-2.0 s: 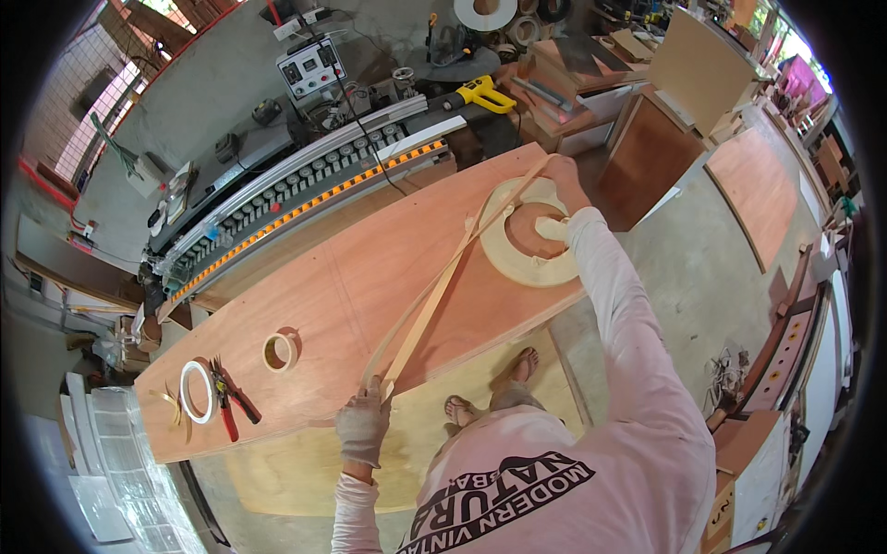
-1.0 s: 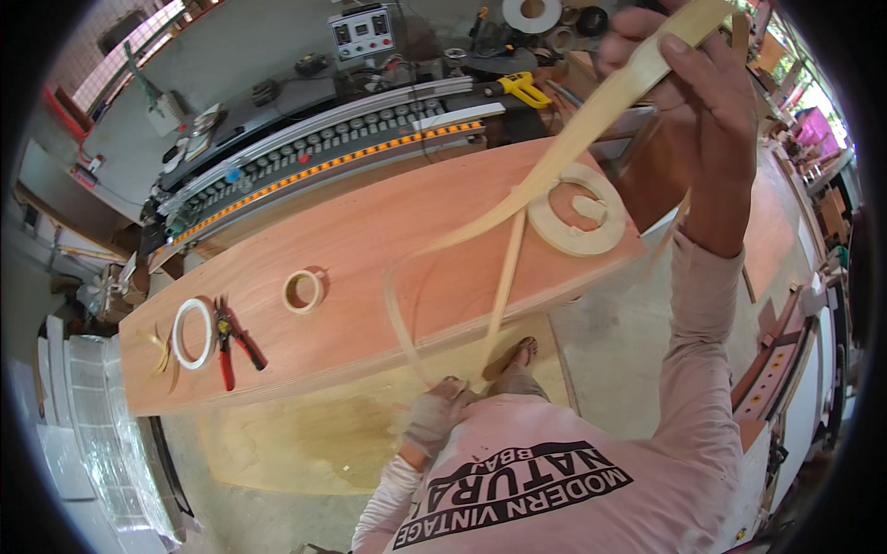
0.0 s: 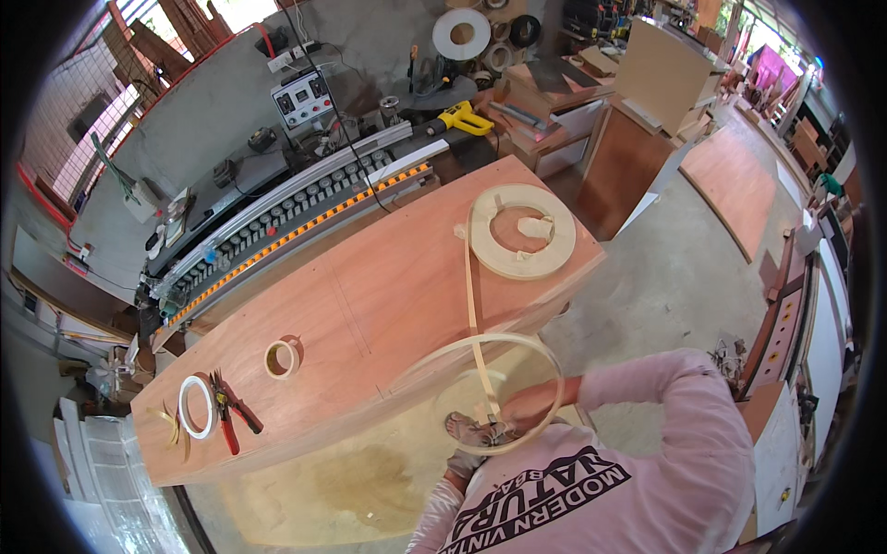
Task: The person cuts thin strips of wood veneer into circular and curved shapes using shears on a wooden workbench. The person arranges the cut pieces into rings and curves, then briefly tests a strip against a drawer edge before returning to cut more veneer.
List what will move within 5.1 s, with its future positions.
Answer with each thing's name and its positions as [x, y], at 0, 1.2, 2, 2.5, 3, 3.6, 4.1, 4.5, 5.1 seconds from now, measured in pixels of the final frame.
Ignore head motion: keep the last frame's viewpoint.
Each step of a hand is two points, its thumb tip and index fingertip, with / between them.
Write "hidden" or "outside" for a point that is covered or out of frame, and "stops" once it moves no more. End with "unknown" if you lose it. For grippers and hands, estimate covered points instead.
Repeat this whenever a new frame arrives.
long veneer strip trailing from a coil: [506, 339] [530, 346] [558, 331] [587, 281] [608, 179] [582, 147] [519, 131] [456, 150] [392, 229]
short veneer strip: [493, 415] hidden hidden [521, 287] [535, 212] [542, 153] [364, 100] hidden hidden
left hand: [509, 429]/[516, 431] [576, 409]/[580, 409] [586, 362]/[584, 365] [522, 295]/[517, 272] [524, 294]/[521, 273] [550, 164]/[533, 141] [397, 81]/[403, 68] [197, 125]/[189, 109] [81, 301]/[68, 244]
right hand: [518, 430]/[508, 424] [511, 325]/[507, 313] [626, 342]/[623, 349] [657, 259]/[650, 266] [610, 194]/[608, 197] [596, 157]/[587, 155] [596, 192]/[592, 194] [546, 170]/[544, 170] [503, 194]/[495, 186]

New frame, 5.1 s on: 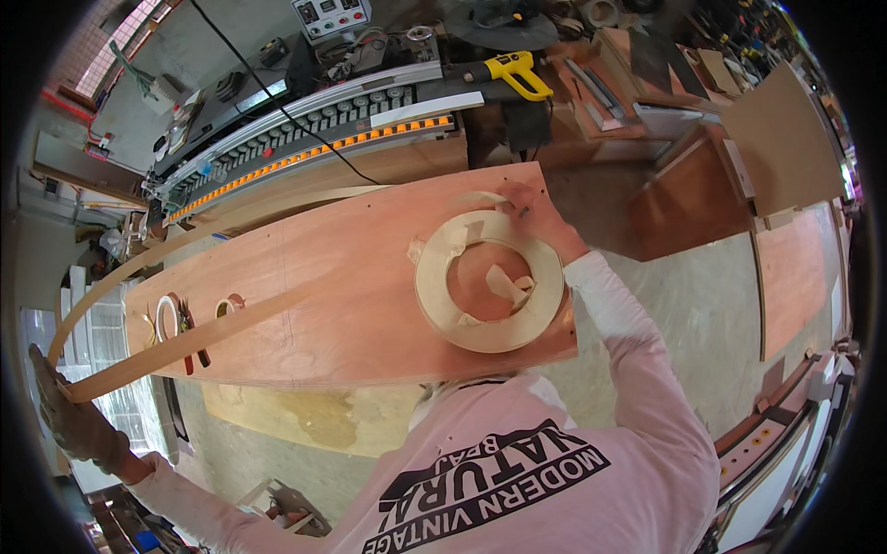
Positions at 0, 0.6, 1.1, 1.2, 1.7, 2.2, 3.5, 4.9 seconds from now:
long veneer strip trailing from a coil: [263, 310] [321, 250] [331, 339] [342, 356] [337, 399] [394, 441] [341, 425] [450, 467]
short veneer strip: hidden hidden [223, 449] [229, 455] [240, 468] [238, 495] hidden outside
left hand: [54, 368]/[35, 343] [168, 390]/[156, 363] [235, 457]/[235, 443] [240, 463]/[241, 448] [247, 479]/[250, 467] [238, 498]/[239, 492] [211, 476]/[213, 476] [256, 483]/[258, 473]
right hand: [500, 210]/[497, 195] [464, 213]/[461, 214] [406, 265]/[403, 261] [400, 283]/[397, 278] [369, 398]/[356, 384] [406, 443]/[398, 434] [318, 471]/[320, 465] [520, 466]/[528, 457]

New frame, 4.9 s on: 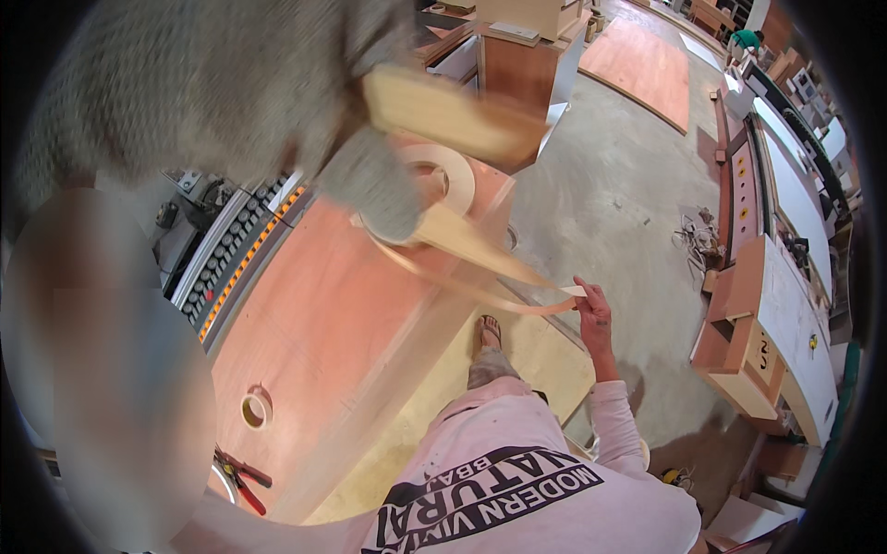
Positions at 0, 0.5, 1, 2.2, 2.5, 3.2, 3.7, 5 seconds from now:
long veneer strip trailing from a coil: [499, 263] [596, 134] [474, 79] [335, 200] [339, 210] [328, 286] [313, 288] [269, 344]
short veneer strip: [450, 118] [391, 17] outside [276, 311] [303, 333] [296, 394] [290, 391] [326, 509]
left hand: [298, 197]/[297, 175] outside [356, 1]/[345, 1] [287, 309]/[284, 319] [310, 329]/[311, 340] [305, 383]/[312, 398] [298, 381]/[307, 396] [328, 502]/[320, 498]
right hand: [580, 294]/[575, 280] [594, 228]/[583, 220] [519, 175]/[512, 171] [436, 153]/[430, 149] [464, 162]/[455, 157] [450, 155]/[453, 152] [458, 167]/[455, 155] [257, 470]/[258, 460]

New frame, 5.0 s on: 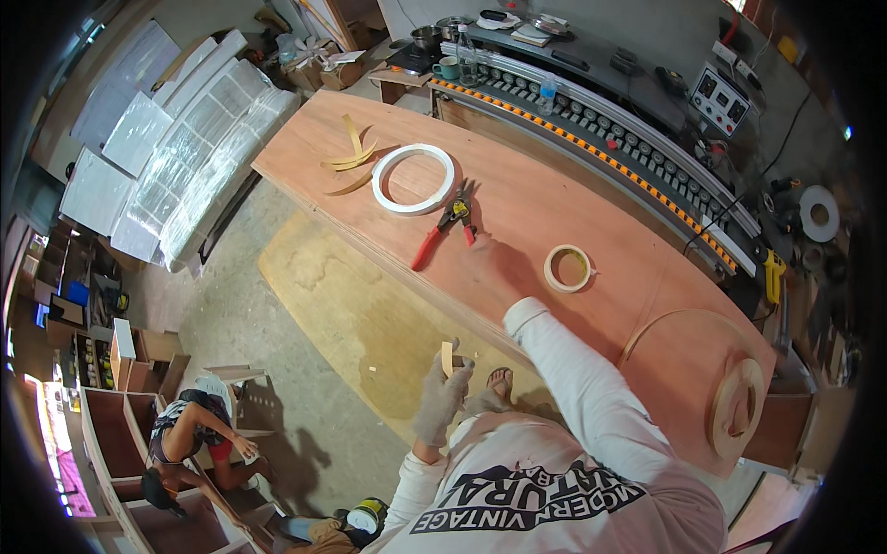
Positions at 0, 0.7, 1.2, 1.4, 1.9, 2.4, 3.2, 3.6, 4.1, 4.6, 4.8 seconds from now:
long veneer strip trailing from a coil: [665, 313] [678, 311] [692, 316] [683, 306] [640, 296] [669, 300] [666, 254] [676, 251] [672, 246] [681, 244] [680, 241]
red-handled shears: [455, 217] [696, 384] stops
short veneer strip: [448, 359] [613, 376] [610, 323] [616, 317] [571, 296] [608, 291] [594, 313] [601, 326] [601, 328] [628, 308] [628, 309]
left hand: [467, 369]/[457, 345] [615, 388]/[595, 369] [614, 344]/[602, 334] [620, 334]/[605, 316] [587, 293]/[584, 311] [621, 294]/[618, 293] [609, 254]/[612, 258] [624, 252]/[622, 265] [618, 252]/[617, 256] [626, 276]/[634, 282] [625, 273]/[635, 276]
right hand: [472, 253]/[482, 251] [691, 422]/[690, 425] [654, 399]/[651, 391] [592, 400]/[586, 392] [567, 361]/[568, 362] [581, 339]/[574, 339] [605, 355]/[598, 334] [600, 364]/[598, 345] [602, 357]/[600, 353] [637, 325]/[626, 329] [638, 327]/[629, 325]

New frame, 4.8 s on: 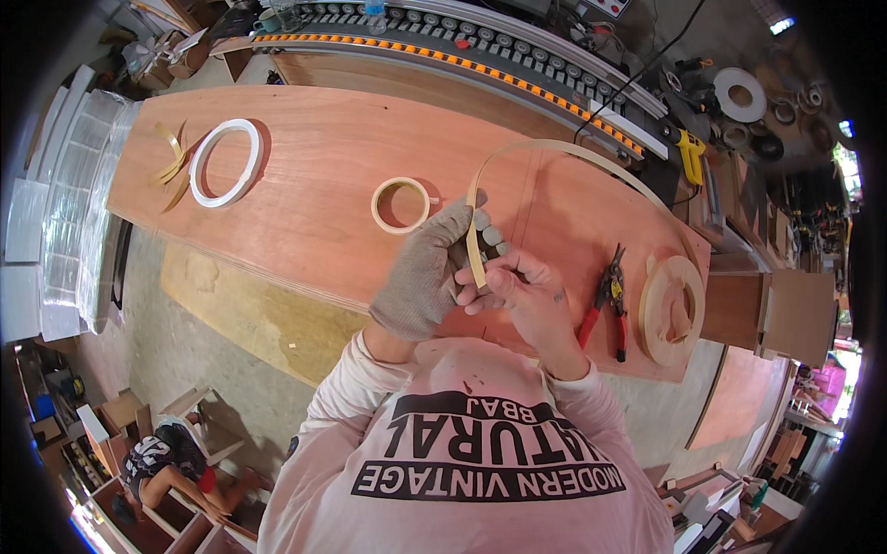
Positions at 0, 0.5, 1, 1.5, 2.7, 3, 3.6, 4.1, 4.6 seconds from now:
long veneer strip trailing from a coil: [534, 143] [535, 138] [530, 143] [556, 207] [531, 240] [534, 260] [535, 247] [545, 260] [567, 257]
red-handled shears: [611, 294] [611, 294] [611, 294] [611, 294] [611, 294] [611, 294] [603, 313] [548, 327] [514, 351]
short veneer strip: [474, 249] [468, 249] [471, 255] [491, 250] [436, 269] [428, 287] [412, 268] [458, 270] [478, 260]
left hand: [458, 204]/[479, 201] [454, 207]/[475, 200] [453, 212]/[469, 202] [461, 289]/[459, 258] [443, 276]/[439, 284] [435, 289]/[432, 290] [422, 273]/[407, 284] [458, 265]/[455, 287] [479, 255]/[475, 273]
right hand: [490, 271]/[479, 270] [488, 283]/[486, 274] [485, 289]/[491, 284] [499, 245]/[483, 254] [447, 272]/[439, 282] [559, 292]/[575, 275] [613, 349]/[619, 336] [545, 380]/[548, 340] [507, 411]/[509, 367]

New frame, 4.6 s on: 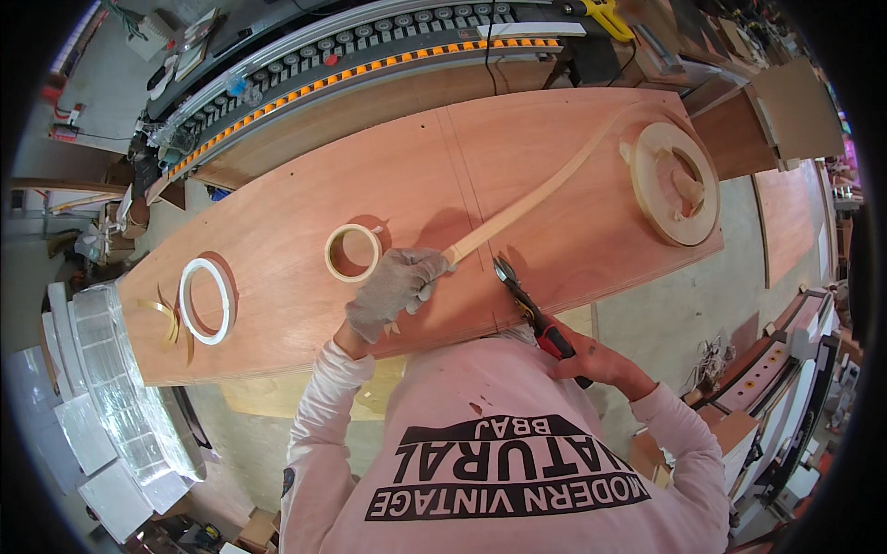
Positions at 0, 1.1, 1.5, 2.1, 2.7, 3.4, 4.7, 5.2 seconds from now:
long veneer strip trailing from a coil: [534, 198] [549, 232] [546, 232] [532, 233] [564, 162] [564, 162] hidden [564, 178]
red-handled shears: [534, 316] [519, 338] [515, 342] [501, 355] [481, 325] [486, 239] stops
short veneer strip: [443, 260] [459, 290] [457, 296] [439, 306] [421, 297] [399, 291] [317, 324] [473, 313]
short veneer strip: hidden hidden hidden hidden hidden [416, 357] [262, 302] [262, 302]
left hand: [439, 256]/[449, 271] [459, 289]/[461, 301] [455, 297]/[457, 306] [436, 308]/[437, 318] [416, 307]/[419, 316] [408, 307]/[404, 280] [326, 330]/[327, 319] [452, 222]/[467, 225]
right hand: [554, 377]/[540, 330] [559, 403]/[537, 385] [556, 407]/[531, 380] [547, 409]/[515, 372] [537, 377]/[526, 360] [424, 313]/[419, 269] [441, 185]/[434, 178] [580, 272]/[582, 263]

